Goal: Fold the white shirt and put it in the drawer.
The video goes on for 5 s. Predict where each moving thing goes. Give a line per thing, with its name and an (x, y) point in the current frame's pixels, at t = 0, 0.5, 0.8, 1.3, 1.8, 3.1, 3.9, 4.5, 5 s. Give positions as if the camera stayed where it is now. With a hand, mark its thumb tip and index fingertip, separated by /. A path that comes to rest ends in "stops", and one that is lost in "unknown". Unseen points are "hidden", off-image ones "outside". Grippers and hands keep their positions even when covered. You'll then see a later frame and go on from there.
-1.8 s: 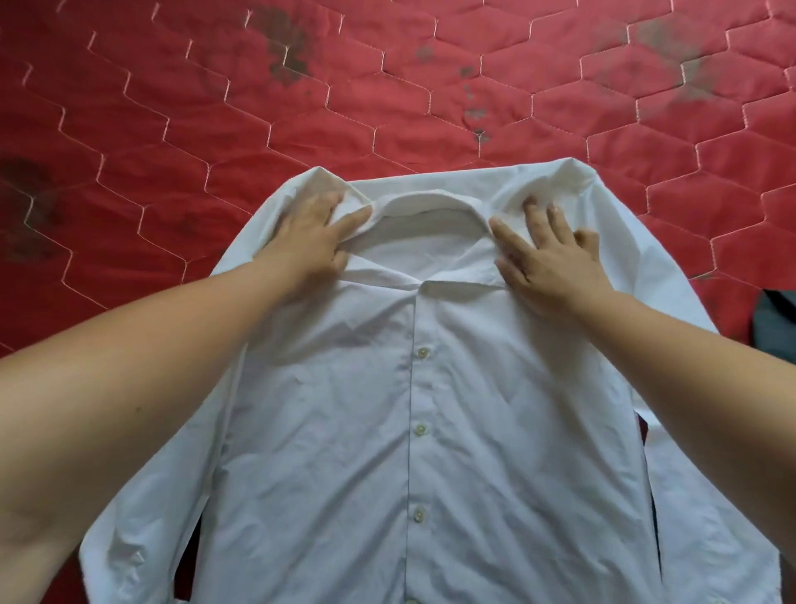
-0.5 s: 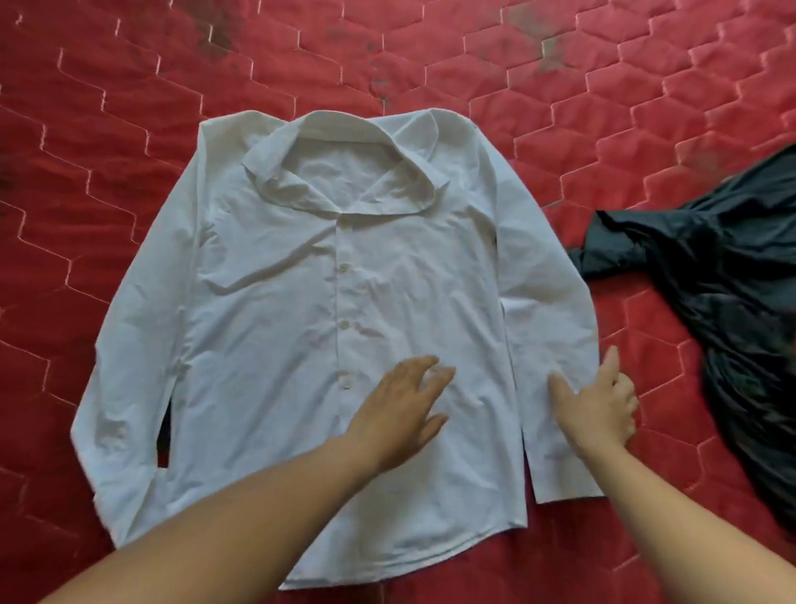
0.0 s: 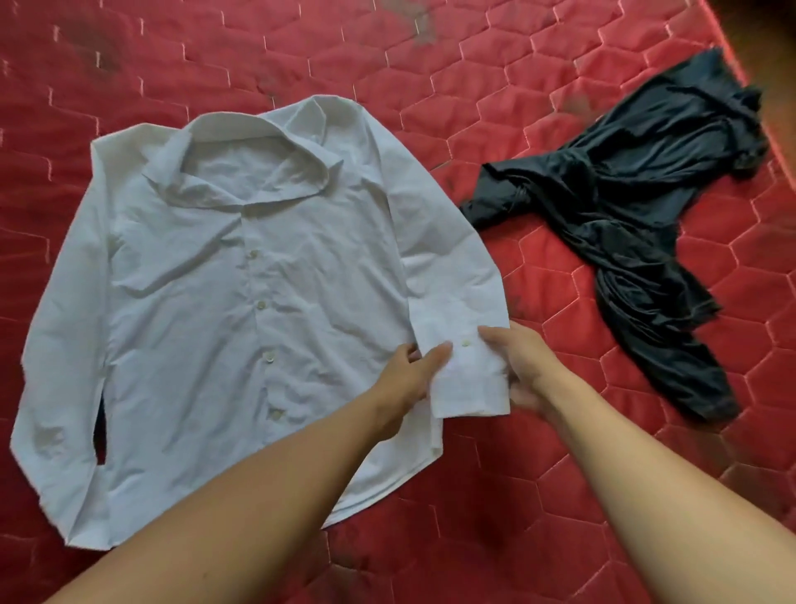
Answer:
white button-up shirt: (267, 330) (258, 321) (263, 324) (262, 326) (274, 324) (269, 331) (193, 342) (261, 323) (263, 320)
left hand: (449, 345)/(440, 350) (313, 389)/(329, 369) (280, 432)/(282, 429) (292, 397)/(278, 411) (297, 325)/(292, 315) (95, 431)/(34, 418) outside/(17, 412) (193, 461)/(198, 460) (179, 409)/(166, 400)
right hand: (475, 335)/(464, 325) (351, 403)/(336, 376) (354, 419)/(357, 418) (360, 361)/(362, 359) (370, 196)/(357, 204) (184, 419)/(189, 394) (55, 444)/(68, 441) (271, 470)/(283, 457) (266, 438)/(291, 435)

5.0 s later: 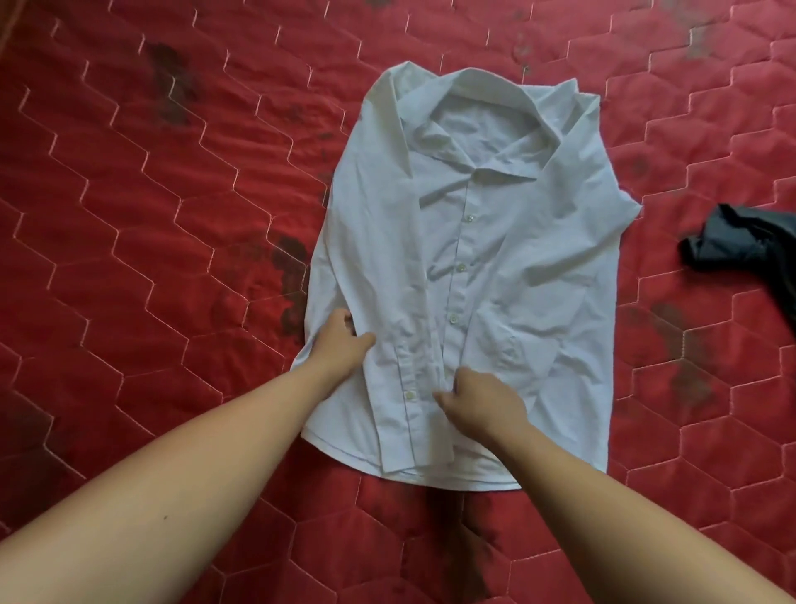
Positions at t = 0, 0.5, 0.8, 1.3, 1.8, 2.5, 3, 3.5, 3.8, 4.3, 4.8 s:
white button-up shirt: (463, 280) (465, 281) (461, 280) (460, 282) (463, 269) (467, 222) (457, 338) stops
left hand: (373, 333)/(361, 320) (341, 218)/(317, 196) (355, 251)/(343, 202) (368, 500)/(384, 416) (371, 432)/(389, 420) (378, 316)/(406, 291) (378, 457)/(383, 444) (400, 345)/(402, 319) (379, 343)/(383, 333) (401, 355)/(406, 345) (394, 336)/(401, 337)
right hand: (439, 389)/(458, 394) (426, 282)/(409, 265) (426, 290)/(412, 269) (485, 497)/(489, 425) (538, 453)/(525, 438) (529, 332)/(514, 310) (517, 467)/(511, 460) (516, 362)/(513, 333) (524, 363)/(516, 359) (510, 360)/(492, 333) (523, 350)/(514, 352)

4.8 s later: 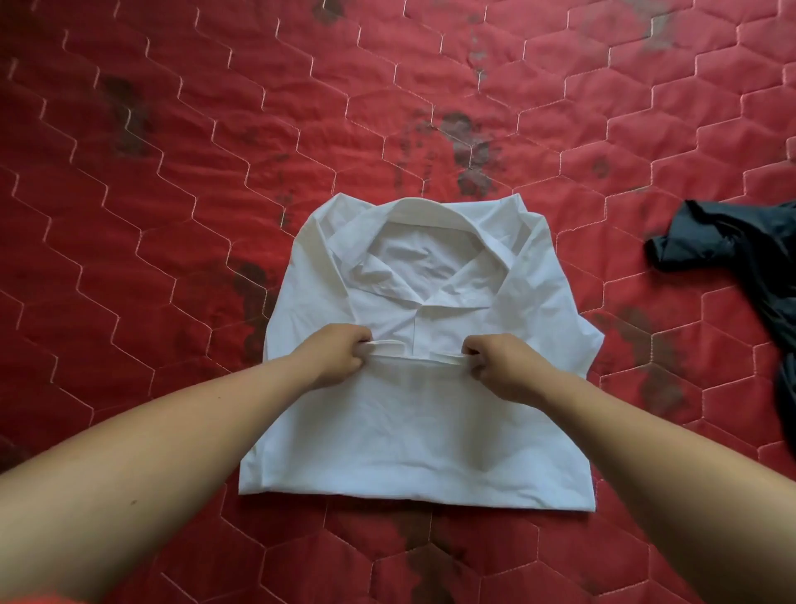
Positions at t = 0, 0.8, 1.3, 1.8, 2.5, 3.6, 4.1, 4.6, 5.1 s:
white button-up shirt: (418, 357) (423, 307) (423, 307) (381, 307) (458, 314) (438, 335) (429, 322) (433, 333) (426, 334)
left hand: (353, 357)/(360, 358) (384, 374)/(385, 321) (331, 357)/(313, 311) (292, 367)/(264, 321) (461, 365)/(478, 312) (324, 315)/(333, 271) (438, 406)/(435, 360) (413, 356)/(393, 308) (433, 451)/(434, 390)
right hand: (483, 365)/(475, 367) (452, 375)/(457, 327) (408, 376)/(403, 327) (266, 291)/(268, 260) (448, 262)/(451, 206) (524, 316)/(563, 272) (525, 289)/(549, 265) (443, 293)/(448, 245) (499, 285)/(493, 256)

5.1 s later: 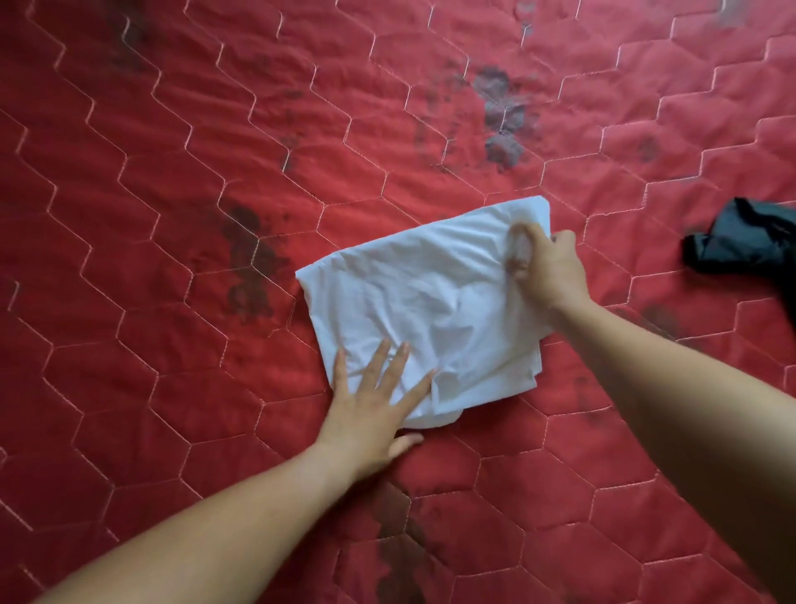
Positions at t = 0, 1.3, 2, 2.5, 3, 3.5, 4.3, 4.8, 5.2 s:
white button-up shirt: (429, 309) (448, 317) (447, 328) (527, 175) hidden hidden hidden hidden hidden
left hand: (421, 435)/(430, 370) (409, 275)/(395, 221) (357, 286)/(381, 260) (288, 75)/outside unknown
right hand: (517, 264)/(514, 232) (485, 312)/(503, 271) (548, 352)/(541, 325) outside unknown

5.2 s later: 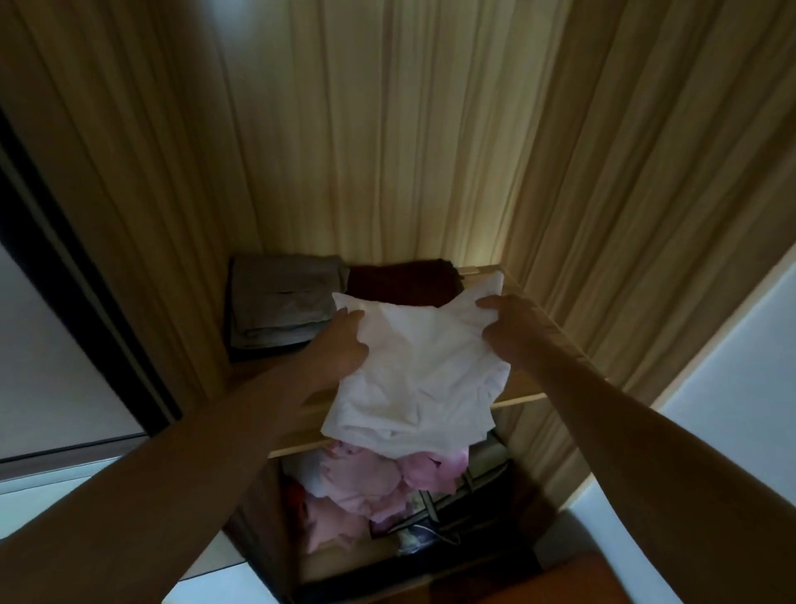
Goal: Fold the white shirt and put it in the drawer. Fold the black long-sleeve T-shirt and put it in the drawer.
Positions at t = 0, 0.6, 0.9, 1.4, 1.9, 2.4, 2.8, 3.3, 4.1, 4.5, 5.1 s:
white button-up shirt: (419, 371) (409, 294) (402, 282) (395, 288) (395, 288) (395, 288) (395, 288) (395, 288) hidden hidden hidden
left hand: (361, 342)/(353, 306) (359, 280)/(355, 254) (345, 272)/(336, 257) (384, 293)/(367, 271) (382, 294)/(365, 275) (363, 309)/(355, 311) (317, 423)/(297, 429) outside unknown
right hand: (491, 324)/(481, 299) (470, 261)/(458, 246) (449, 263)/(448, 249) (406, 280)/(415, 264) (408, 284)/(413, 270) (408, 302)/(412, 293) (393, 381)/(398, 365) outside unknown

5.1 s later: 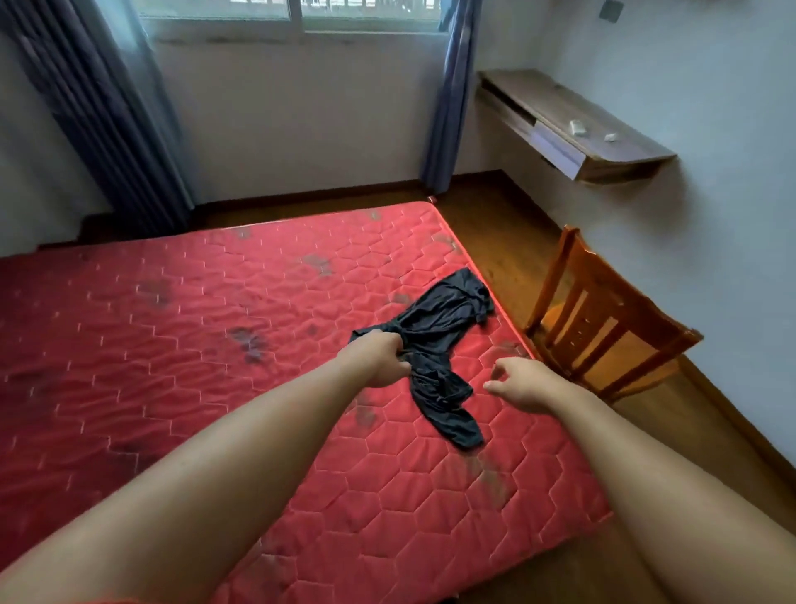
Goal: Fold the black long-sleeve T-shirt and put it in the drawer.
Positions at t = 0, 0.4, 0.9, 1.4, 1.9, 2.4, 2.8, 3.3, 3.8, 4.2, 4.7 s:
black long-sleeve T-shirt: (433, 339) (433, 339) (433, 339) (428, 346) (431, 331) (400, 273) (266, 246) (127, 336) (205, 250) (313, 243) (321, 269)
left hand: (407, 365)/(394, 363) (412, 341)/(401, 335) (415, 390)/(412, 377) (425, 393)/(422, 389) (410, 279)/(407, 278) (346, 36)/(356, 33) outside (74, 269)/(73, 269) outside (62, 105)/(121, 36) outside
right hand: (482, 385)/(493, 382) (452, 349)/(458, 344) (440, 389)/(442, 365) (446, 386)/(442, 389) (430, 287)/(444, 289) (404, 74)/(419, 84) (252, 160)/(218, 168) outside (183, 133)/(181, 157) outside (256, 35)/(277, 50)

